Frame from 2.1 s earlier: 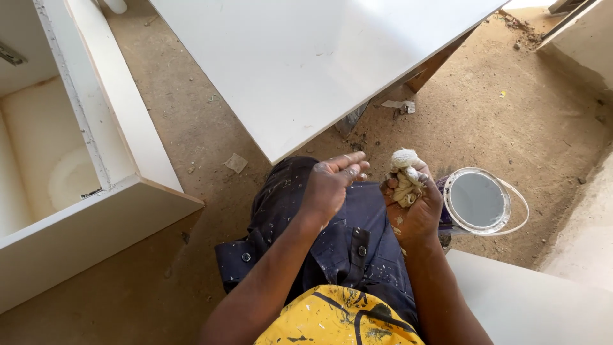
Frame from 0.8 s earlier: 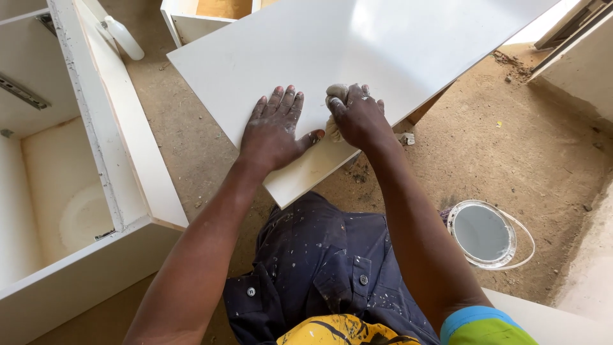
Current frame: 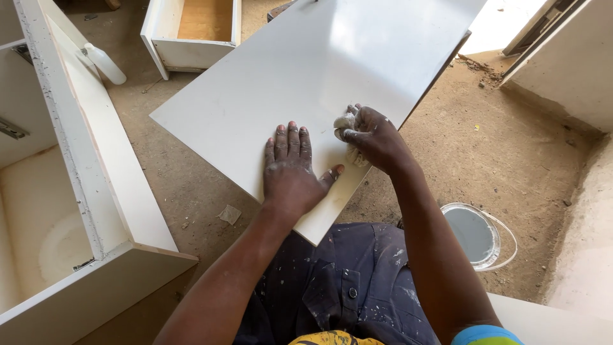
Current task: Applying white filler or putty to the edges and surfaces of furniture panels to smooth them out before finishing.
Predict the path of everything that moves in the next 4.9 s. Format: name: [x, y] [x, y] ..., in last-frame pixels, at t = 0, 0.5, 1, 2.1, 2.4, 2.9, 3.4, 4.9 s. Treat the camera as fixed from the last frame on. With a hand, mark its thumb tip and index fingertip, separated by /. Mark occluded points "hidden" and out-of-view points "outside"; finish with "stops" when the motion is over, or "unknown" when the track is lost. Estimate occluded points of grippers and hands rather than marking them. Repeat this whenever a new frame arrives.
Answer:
putty-stained cloth wad: [351, 132] [378, 134] [409, 130] [436, 188] [449, 180] [465, 174] [477, 179] [551, 151]
white cabinet door panel with black handle: [321, 81] [318, 106] [323, 132] [366, 90] [368, 82] [367, 87] [376, 87] [412, 93]
left hand: [341, 168]/[303, 132] [379, 197]/[346, 151] [396, 217]/[394, 149] [432, 174]/[441, 132] [439, 170]/[445, 130] [451, 161]/[455, 128] [480, 155]/[482, 121] [490, 169]/[494, 130]
right hand: [338, 133]/[349, 132] [365, 134]/[379, 134] [404, 126]/[415, 124] [430, 180]/[440, 186] [443, 169]/[450, 174] [460, 164]/[467, 172] [469, 173]/[476, 177] [545, 142]/[549, 146]

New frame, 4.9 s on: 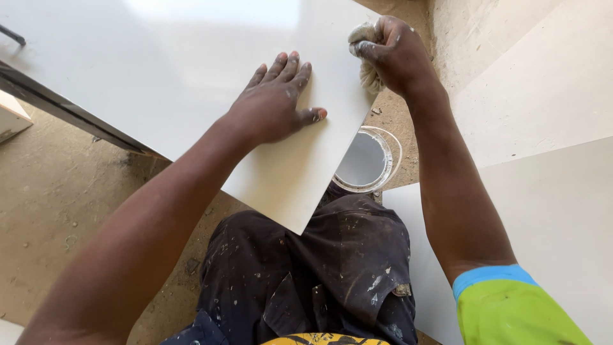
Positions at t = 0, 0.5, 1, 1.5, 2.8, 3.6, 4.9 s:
putty-stained cloth wad: [367, 56] [388, 37] [359, 158] [350, 160] [361, 168] [345, 171] [351, 170]
white cabinet door panel with black handle: [192, 72] [195, 54] [200, 89] [196, 90] [199, 80] [191, 77] [192, 64]
left hand: [323, 111]/[307, 61] [338, 91]/[317, 46] [345, 78]/[340, 46] [337, 85]/[361, 84] [367, 74]/[375, 83] [360, 72]/[369, 80] [359, 59]/[365, 65]
right hand: [357, 49]/[363, 50] [375, 24]/[374, 24] [356, 162]/[359, 159] [355, 162]/[353, 159] [354, 164]/[354, 165] [344, 167]/[346, 169] [344, 163]/[345, 169]

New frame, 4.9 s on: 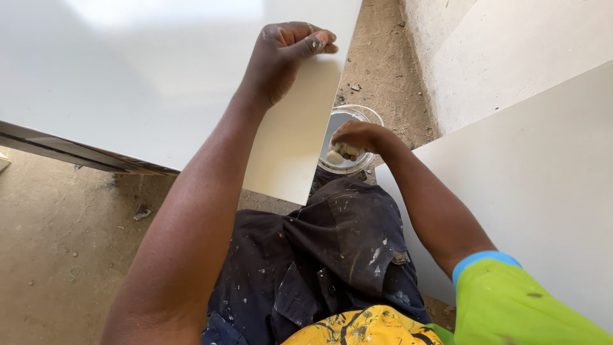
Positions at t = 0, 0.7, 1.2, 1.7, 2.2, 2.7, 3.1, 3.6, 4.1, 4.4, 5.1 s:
putty-stained cloth wad: [342, 151] [363, 88] [366, 49] [363, 52] [379, 7] [335, 165] [336, 198] [360, 72] outside [384, 49] [249, 126]
white cabinet door panel with black handle: [153, 72] [139, 64] [125, 66] [110, 70] [109, 64] [110, 65] [112, 69] [119, 64] [125, 76] [124, 82] [79, 55]
left hand: [326, 36]/[334, 42] [328, 49]/[315, 18] [326, 52]/[313, 18] [336, 54]/[318, 26] [338, 56]/[318, 26] [333, 63]/[315, 20] [336, 69]/[320, 22] [334, 78]/[317, 25] [329, 82]/[314, 31] [332, 77]/[315, 29] [226, 187]/[226, 151]
right hand: [333, 146]/[335, 152] [367, 83]/[367, 75] [367, 49]/[365, 50] [365, 53]/[363, 54] outside/[379, 1] [327, 169]/[327, 165] [328, 199]/[330, 197] [361, 73]/[359, 70] outside [387, 41]/[385, 42] [243, 107]/[247, 101]

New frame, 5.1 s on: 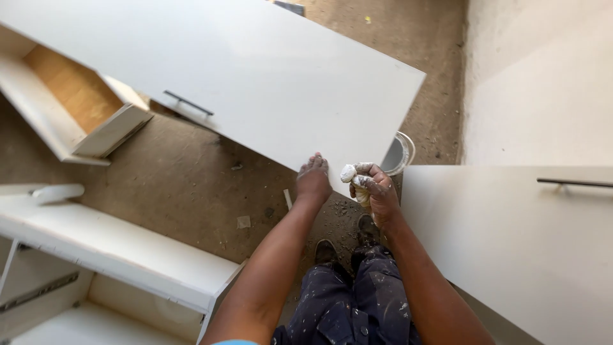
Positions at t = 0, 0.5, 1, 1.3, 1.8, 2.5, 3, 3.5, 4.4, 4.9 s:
putty-stained cloth wad: [356, 183] [341, 161] [327, 131] [295, 133] [187, 169] [190, 286] [144, 331] [81, 187] outside [82, 95]
white cabinet door panel with black handle: [225, 62] [246, 75] [224, 56] stops
left hand: [324, 183]/[324, 162] [320, 172]/[312, 154] [295, 154]/[296, 152] [263, 170]/[267, 181] [176, 181]/[189, 176] [181, 243]/[198, 231] [168, 256]/[179, 244] [71, 159]/[82, 164] [34, 63]/[54, 63] [55, 72]/[80, 74]
right hand: [357, 179]/[356, 170] [341, 146]/[330, 151] [329, 117]/[316, 118] [297, 126]/[293, 123] [183, 165]/[187, 155] [178, 285]/[193, 272] [123, 327]/[147, 316] [70, 175]/[85, 174] [3, 28]/outside [76, 85]/[92, 78]

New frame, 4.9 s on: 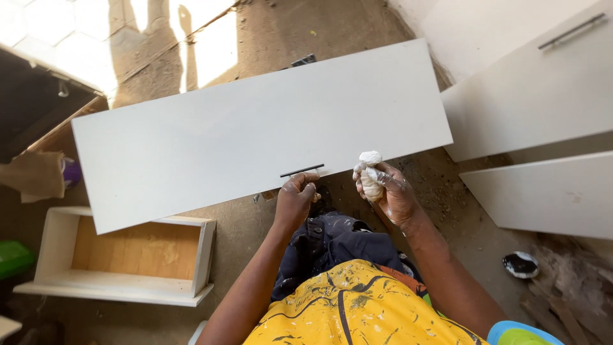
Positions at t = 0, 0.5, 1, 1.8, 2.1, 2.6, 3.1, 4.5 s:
putty-stained cloth wad: [371, 174] [442, 179] [571, 114] [559, 67] [506, 81] [445, 99] [428, 109] [454, 109]
left hand: [311, 187]/[319, 178] [376, 185]/[377, 178] [489, 130]/[484, 127] [516, 93]/[511, 95] [509, 96]/[504, 97] [438, 125]/[434, 126] [416, 132]/[414, 133] [419, 155]/[420, 155]
right hand: [370, 170]/[358, 165] [450, 169]/[429, 166] [577, 102]/[557, 108] [562, 58]/[550, 64] [504, 79]/[498, 80] [447, 97]/[445, 98] [428, 110]/[428, 109] [449, 105]/[452, 107]

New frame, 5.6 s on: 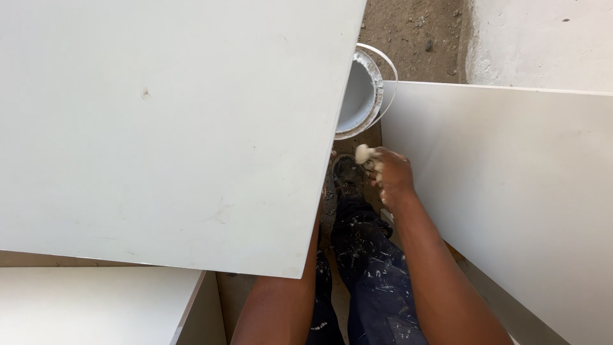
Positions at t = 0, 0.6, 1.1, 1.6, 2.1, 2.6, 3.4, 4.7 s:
putty-stained cloth wad: [369, 161] [392, 167] [333, 135] [333, 121] [360, 145] [380, 163] [436, 207] hidden
left hand: [321, 151]/[329, 151] [331, 155]/[332, 151] [309, 148]/[307, 143] [300, 147]/[302, 142] [317, 147]/[320, 143] [337, 172]/[339, 170] [389, 270]/[396, 270] outside
right hand: [374, 149]/[371, 159] [397, 145]/[400, 164] [336, 129]/[334, 131] [334, 124]/[332, 122] [356, 137]/[363, 135] [377, 155]/[387, 147] [450, 182]/[425, 185] unknown

